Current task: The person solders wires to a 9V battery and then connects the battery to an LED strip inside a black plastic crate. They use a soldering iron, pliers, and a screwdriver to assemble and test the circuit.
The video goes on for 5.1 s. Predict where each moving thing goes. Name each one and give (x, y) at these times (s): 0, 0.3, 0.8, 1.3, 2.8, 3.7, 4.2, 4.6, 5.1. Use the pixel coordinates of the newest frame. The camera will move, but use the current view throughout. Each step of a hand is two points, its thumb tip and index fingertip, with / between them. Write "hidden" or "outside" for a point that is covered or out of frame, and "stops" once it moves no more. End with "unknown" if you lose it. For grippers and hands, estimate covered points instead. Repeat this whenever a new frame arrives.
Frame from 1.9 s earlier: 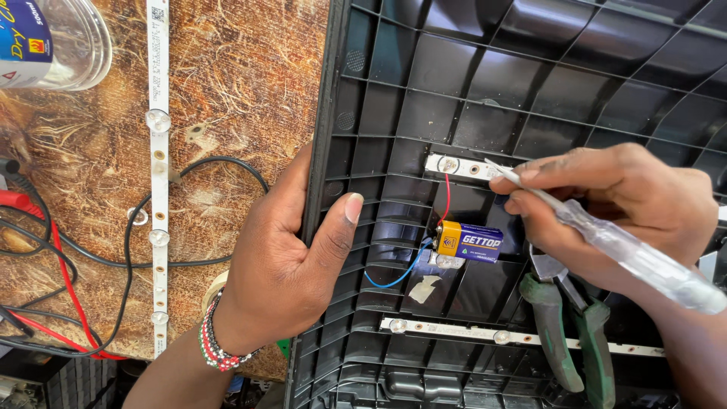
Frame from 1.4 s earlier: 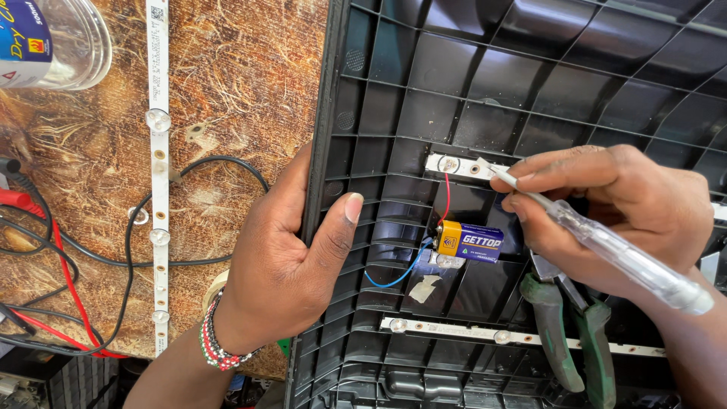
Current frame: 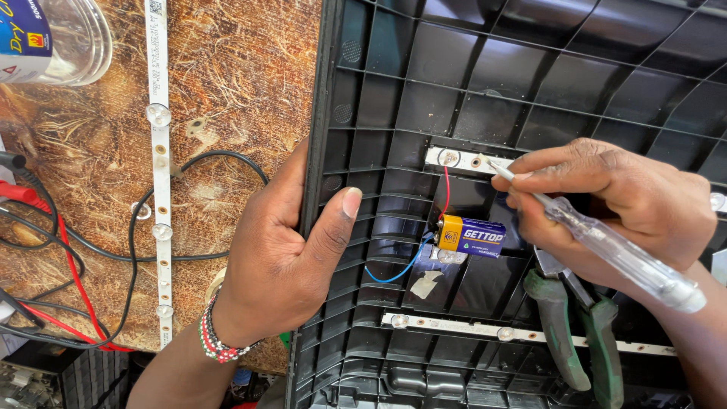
clear-handled tester screwdriver: (600, 239) (602, 238) (602, 240) (605, 238) (608, 238) (532, 301) (477, 321) stops
9V battery with red and blue wires: (471, 236) (471, 236) (471, 236) (471, 236) (471, 236) (471, 236) (448, 247) (538, 250) (552, 199)
left hand: (352, 192)/(366, 143) (352, 192)/(365, 147) (350, 191)/(364, 142) (350, 191)/(367, 145) (352, 194)/(366, 143) (357, 292)/(365, 252) (373, 320)/(386, 323) (502, 296)/(501, 282) (493, 184)/(505, 183)
right hand: (508, 186)/(520, 180) (509, 186)/(523, 178) (517, 198)/(512, 179) (516, 193)/(505, 184) (512, 195)/(494, 182) (502, 353)/(576, 365) (423, 208)/(457, 202) (621, 247)/(709, 240) (656, 196)/(645, 195)

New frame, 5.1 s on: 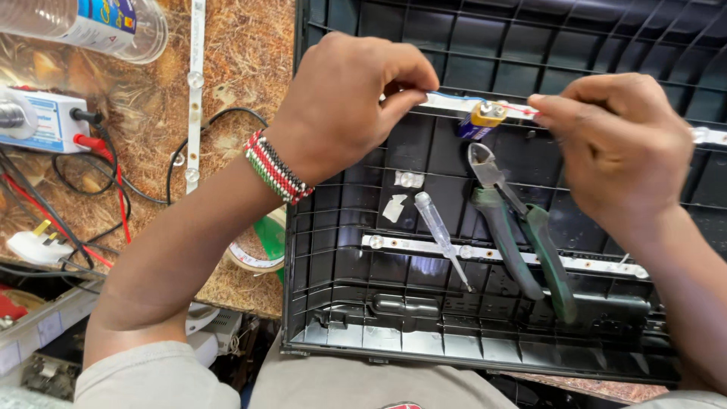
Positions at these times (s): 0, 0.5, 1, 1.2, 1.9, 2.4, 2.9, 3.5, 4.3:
left hand: (422, 92)/(430, 89) (414, 85)/(431, 63) (420, 78)/(438, 75) (421, 77)/(438, 75) (420, 81)/(440, 76) (420, 83)/(441, 77) stops
right hand: (548, 101)/(539, 101) (529, 100)/(530, 96) (523, 104)/(538, 94) (525, 101)/(536, 89) (524, 93)/(528, 95) (519, 98)/(527, 97) (523, 93)/(527, 97) (525, 94)/(527, 97) (529, 94)/(528, 98)

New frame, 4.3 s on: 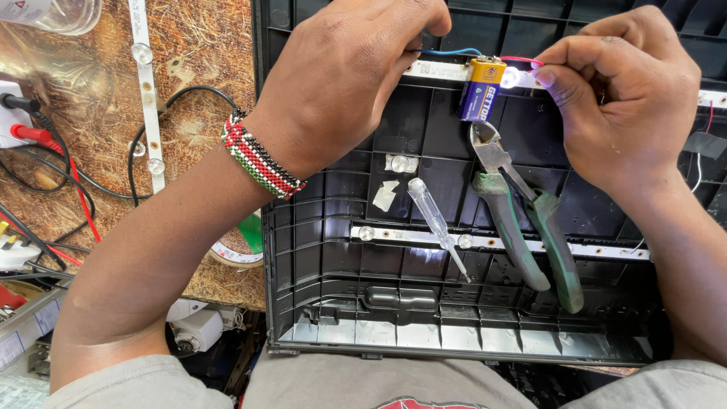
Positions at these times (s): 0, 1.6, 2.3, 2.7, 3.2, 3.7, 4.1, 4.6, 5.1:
9V battery with red and blue wires: (482, 90) (478, 99) (395, 307) (389, 252) (391, 236) stops
left hand: (407, 55)/(434, 40) (394, 88)/(412, 70) (330, 319)/(347, 321) (319, 266)/(339, 269) (328, 220)/(350, 222) (323, 207)/(347, 218) (327, 210)/(346, 217) stops
right hand: (544, 56)/(543, 61) (543, 74)/(553, 72) (468, 322)/(453, 308) (455, 260)/(448, 250) (449, 235)/(446, 224) (447, 243)/(441, 229) (448, 239)/(441, 228) (444, 238)/(439, 225) (441, 236)/(436, 223)

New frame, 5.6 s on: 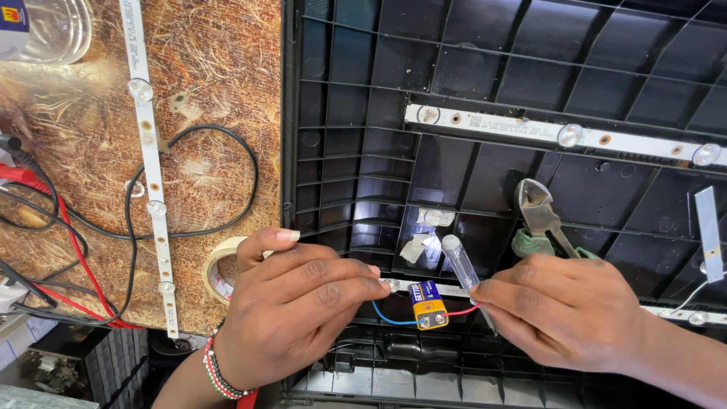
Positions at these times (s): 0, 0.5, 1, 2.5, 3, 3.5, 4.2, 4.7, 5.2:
9V battery with red and blue wires: (427, 306) (426, 305) (427, 305) (437, 304) (435, 290) (435, 290) (433, 284) stops
left hand: (361, 282)/(380, 291) (359, 283)/(381, 290) (358, 282)/(382, 291) (407, 248)/(424, 259) (412, 219)/(436, 231) (417, 214)/(421, 230) (413, 201)/(406, 221) (408, 198)/(410, 223) (416, 194)/(407, 219)
right hand: (482, 301)/(475, 289) (481, 302)/(474, 288) (480, 302)/(474, 288) (482, 261)/(485, 262) (471, 230)/(466, 229) (478, 224)/(467, 225) (470, 218)/(466, 219) (468, 216)/(464, 215) (466, 213)/(465, 210)

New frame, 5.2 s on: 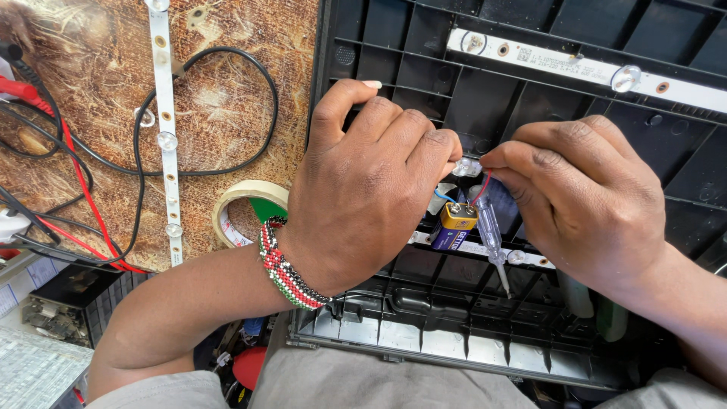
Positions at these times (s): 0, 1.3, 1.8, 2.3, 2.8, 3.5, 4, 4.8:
9V battery with red and blue wires: (454, 226) (454, 225) (456, 225) (462, 237) (595, 155) (599, 94) (604, 92) (592, 95)
left hand: (448, 129)/(434, 159) (447, 128)/(434, 159) (446, 128)/(436, 160) (454, 177)/(453, 188) (537, 78)/(547, 87) (528, 25)/(513, 38) (532, 36)/(515, 38) (517, 14)/(505, 26)
right hand: (497, 157)/(495, 155) (496, 156)/(495, 156) (496, 157)/(496, 157) (509, 178)/(503, 178) (679, 156)/(682, 152) (666, 68)/(680, 66) (662, 66)/(681, 71) (663, 81)/(670, 75)

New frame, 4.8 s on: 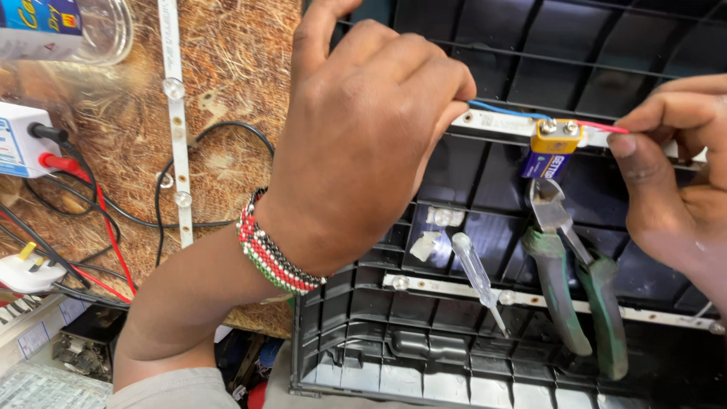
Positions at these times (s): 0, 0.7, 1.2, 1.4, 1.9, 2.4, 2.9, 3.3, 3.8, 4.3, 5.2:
9V battery with red and blue wires: (551, 149) (536, 144) (536, 145) (536, 146) (537, 147) (539, 145) stops
left hand: (467, 92)/(457, 103) (430, 57)/(423, 94) (437, 56)/(423, 98) (444, 60)/(427, 98) (450, 74)/(426, 101) (445, 60)/(429, 98) (459, 68)/(431, 94) (452, 62)/(427, 93) (450, 62)/(429, 93) (449, 62)/(427, 89) (457, 69)/(433, 93)
right hand: (622, 131)/(631, 123) (614, 130)/(620, 132) (616, 129)/(620, 129) (615, 129)/(620, 135) (616, 133)/(622, 133) (619, 134)/(629, 123) (620, 134)/(629, 129) (615, 134)/(623, 131) (618, 137)/(623, 130) (620, 141)/(624, 131) (610, 126)/(618, 127)

